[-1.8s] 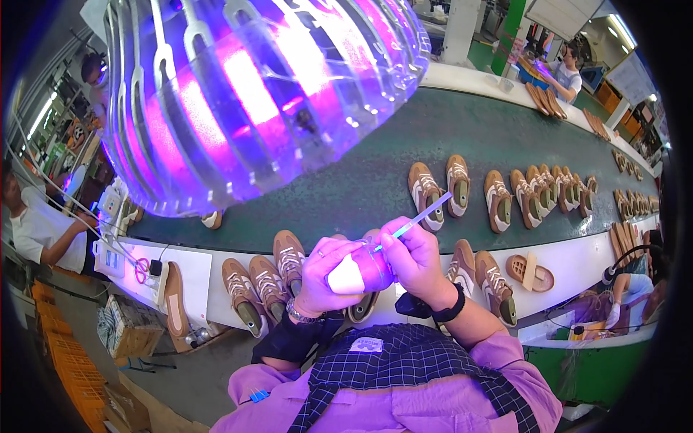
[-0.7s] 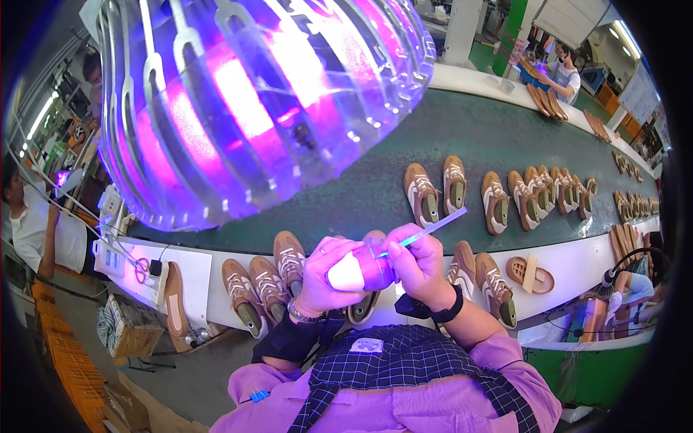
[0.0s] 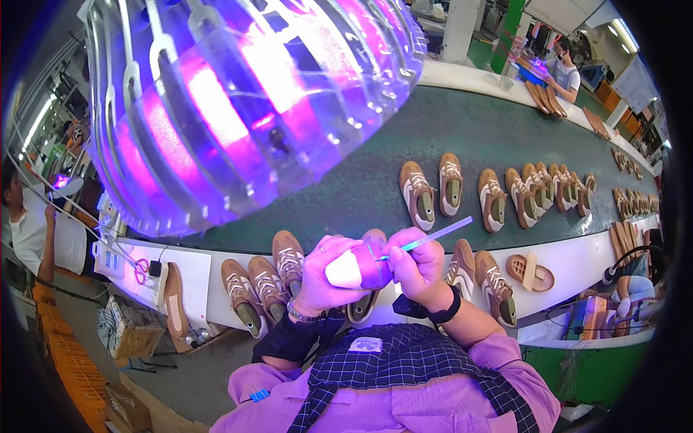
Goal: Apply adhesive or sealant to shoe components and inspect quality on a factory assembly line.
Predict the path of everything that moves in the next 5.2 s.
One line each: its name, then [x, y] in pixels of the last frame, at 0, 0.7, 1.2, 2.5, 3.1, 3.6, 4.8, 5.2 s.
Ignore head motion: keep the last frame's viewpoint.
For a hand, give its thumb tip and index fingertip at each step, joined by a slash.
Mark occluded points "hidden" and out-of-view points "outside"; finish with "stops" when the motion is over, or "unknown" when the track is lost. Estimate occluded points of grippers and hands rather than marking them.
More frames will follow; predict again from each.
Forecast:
thin blue applicator brush: [427, 239] [435, 248] [437, 256] [445, 224] hidden hidden hidden hidden
brown sneaker with white trim: [356, 266] [359, 265] [358, 262] [382, 274] [416, 241] [361, 253] [334, 242] [336, 243]
brown sneaker with white trim: [460, 268] [460, 268] [460, 268] [460, 268] [460, 268] [463, 283] [434, 238] [435, 239]
left hand: [369, 288]/[359, 243] [375, 287]/[364, 243] [376, 289]/[367, 242] [378, 291]/[392, 246] [391, 252]/[382, 208] [332, 243]/[381, 244] [320, 246]/[330, 232] [322, 246]/[331, 234]
right hand: [391, 250]/[387, 253] [399, 255]/[393, 256] [403, 270]/[396, 270] [428, 224]/[416, 224] [450, 239]/[408, 229] [467, 267]/[483, 257] [448, 239]/[435, 228] [446, 241]/[434, 233]

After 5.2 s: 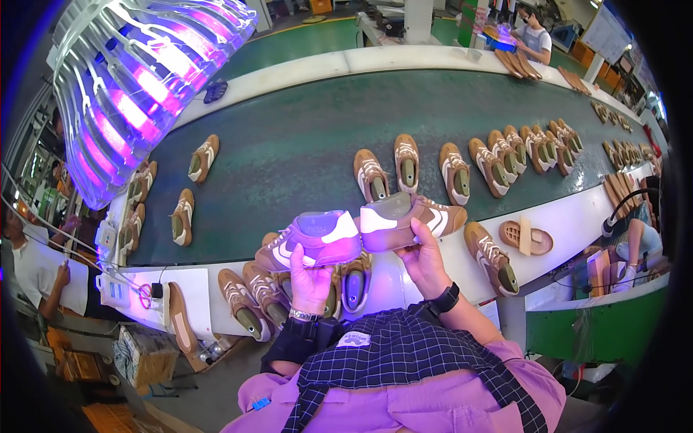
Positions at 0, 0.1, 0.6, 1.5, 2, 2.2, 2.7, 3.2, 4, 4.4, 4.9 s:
brown sneaker with white trim: [312, 240] [313, 241] [312, 242] [308, 241] [311, 232] [312, 232] [302, 233] [258, 196] [246, 195] [245, 195] [242, 205]
brown sneaker with white trim: [409, 221] [409, 221] [410, 223] [414, 221] [411, 212] [413, 212] [411, 212] [404, 225] [286, 134] [265, 134] [265, 134]
left hand: [298, 245]/[307, 232] [300, 245]/[308, 232] [301, 245]/[309, 232] [302, 246]/[309, 234] [301, 234]/[312, 225] [301, 234]/[311, 225] [297, 237]/[303, 226] [244, 190]/[261, 183] [268, 219]/[246, 206] [266, 219]/[243, 206] [265, 214]/[241, 211]

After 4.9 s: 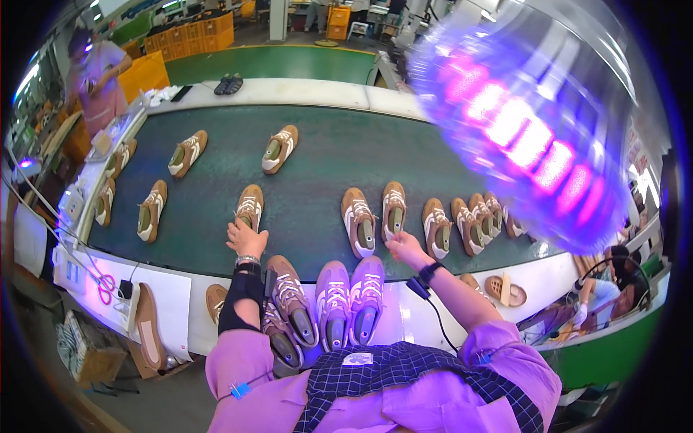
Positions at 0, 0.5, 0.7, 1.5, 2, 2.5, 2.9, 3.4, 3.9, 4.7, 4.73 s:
brown sneaker with white trim: [358, 222] [357, 222] [363, 215] [336, 269] [358, 277] [310, 284] [340, 282] [335, 263] [330, 263] stops
brown sneaker with white trim: [393, 210] [393, 210] [393, 210] [394, 212] [440, 248] [381, 267] [393, 276] [430, 252] [424, 257] stops
left hand: [263, 234]/[237, 224] [307, 287]/[299, 276] [329, 274]/[318, 265] [322, 277]/[341, 274] [343, 298]/[363, 281] [314, 292]/[331, 272] [314, 283]/[338, 271] [324, 262]/[328, 250] stops
right hand: [388, 242]/[391, 241] [357, 236]/[361, 235] [369, 227]/[363, 224] [396, 225]/[391, 223] [468, 283]/[445, 250] [416, 297]/[411, 249] [414, 271]/[384, 267] [441, 253]/[426, 244] [431, 258]/[417, 250] stops

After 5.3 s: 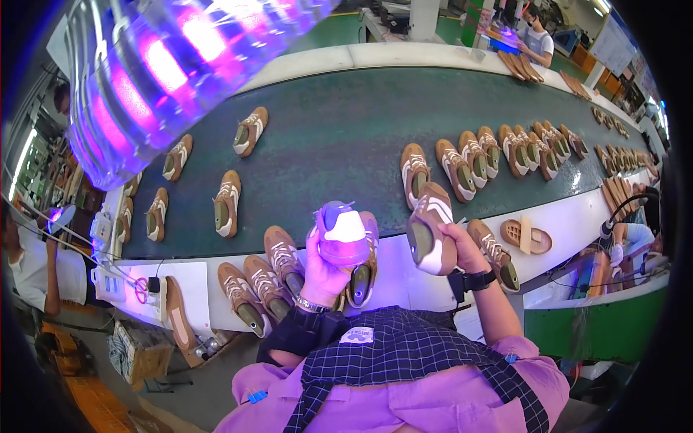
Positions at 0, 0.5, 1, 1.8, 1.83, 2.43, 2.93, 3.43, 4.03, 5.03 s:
thin blue applicator brush: hidden [453, 268] [437, 250] [439, 245] [439, 246] [446, 239] [448, 196] [378, 207] [367, 210] [371, 211]
brown sneaker with white trim: [340, 234] [405, 251] [415, 233] [420, 228] [420, 227] [404, 244] [377, 243] [347, 254] [344, 253] [341, 248]
brown sneaker with white trim: [432, 228] [456, 234] stops
left hand: [317, 229]/[337, 214] [383, 241]/[409, 237] [396, 254]/[386, 213] [420, 253]/[419, 200] [420, 253]/[419, 200] [412, 268]/[404, 226] [386, 264]/[374, 221] [353, 268]/[338, 231] [349, 268]/[334, 228] [349, 266]/[332, 223]
right hand: [440, 225]/[429, 227] [431, 275]/[446, 221] [421, 256]/[426, 208] [428, 251]/[434, 206] [428, 250]/[433, 205] [429, 245]/[420, 223] [424, 205]/[411, 203] [366, 212]/[360, 216] [361, 209]/[355, 213] [362, 214]/[357, 218]

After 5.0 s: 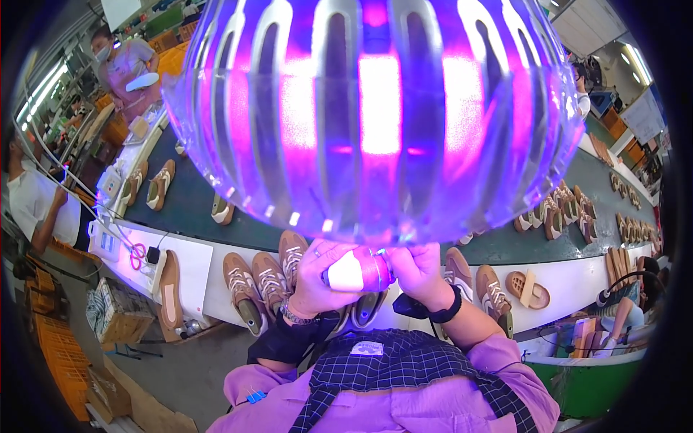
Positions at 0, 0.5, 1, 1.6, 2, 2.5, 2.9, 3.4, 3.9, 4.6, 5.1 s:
thin blue applicator brush: [396, 242] [407, 242] [427, 240] [429, 243] [432, 249] [433, 256] [425, 274] [443, 251] [440, 252] [438, 241] [438, 253]
left hand: [361, 287]/[357, 245] [369, 288]/[358, 245] [370, 287]/[357, 245] [368, 288]/[358, 243] [373, 286]/[358, 242] [373, 290]/[359, 242] [369, 285]/[356, 236] [366, 305]/[382, 256] [367, 304]/[384, 256] stops
right hand: [388, 244]/[382, 246] [386, 247]/[381, 250] [390, 252]/[384, 256] [391, 252]/[386, 254] [392, 255]/[388, 256] [394, 260]/[391, 261] [390, 278]/[387, 275] [409, 261]/[402, 263] [407, 263]/[403, 267] [407, 252]/[400, 258] [404, 262]/[396, 266]

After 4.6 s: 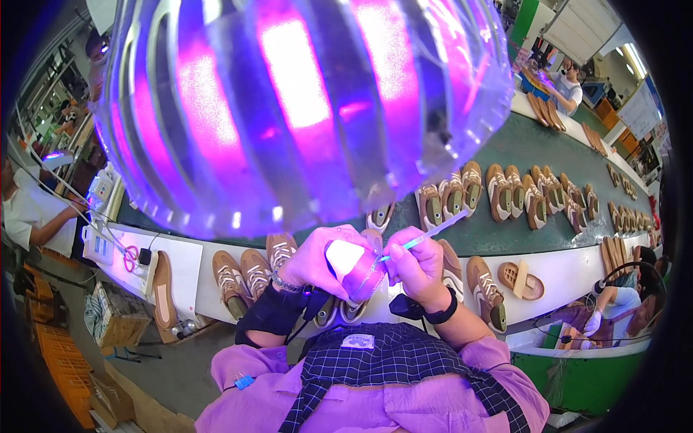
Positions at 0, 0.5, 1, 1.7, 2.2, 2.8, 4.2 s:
brown sneaker with white trim: [355, 266] [354, 265] [357, 265] [427, 324] [409, 284] [368, 272] [325, 247]
brown sneaker with white trim: [452, 270] [452, 270] [452, 270] [452, 270] [452, 270] [448, 285] [421, 244]
left hand: [352, 300]/[369, 251] [351, 296]/[371, 251] [351, 297]/[372, 253] [415, 334]/[446, 314] [432, 332]/[448, 306] [341, 255]/[386, 256] [297, 247]/[313, 232]
right hand: [394, 248]/[387, 254] [390, 259]/[382, 262] [400, 254]/[393, 260] [437, 292]/[413, 289] [449, 295]/[413, 273] [452, 282]/[462, 266] [441, 245]/[429, 235]

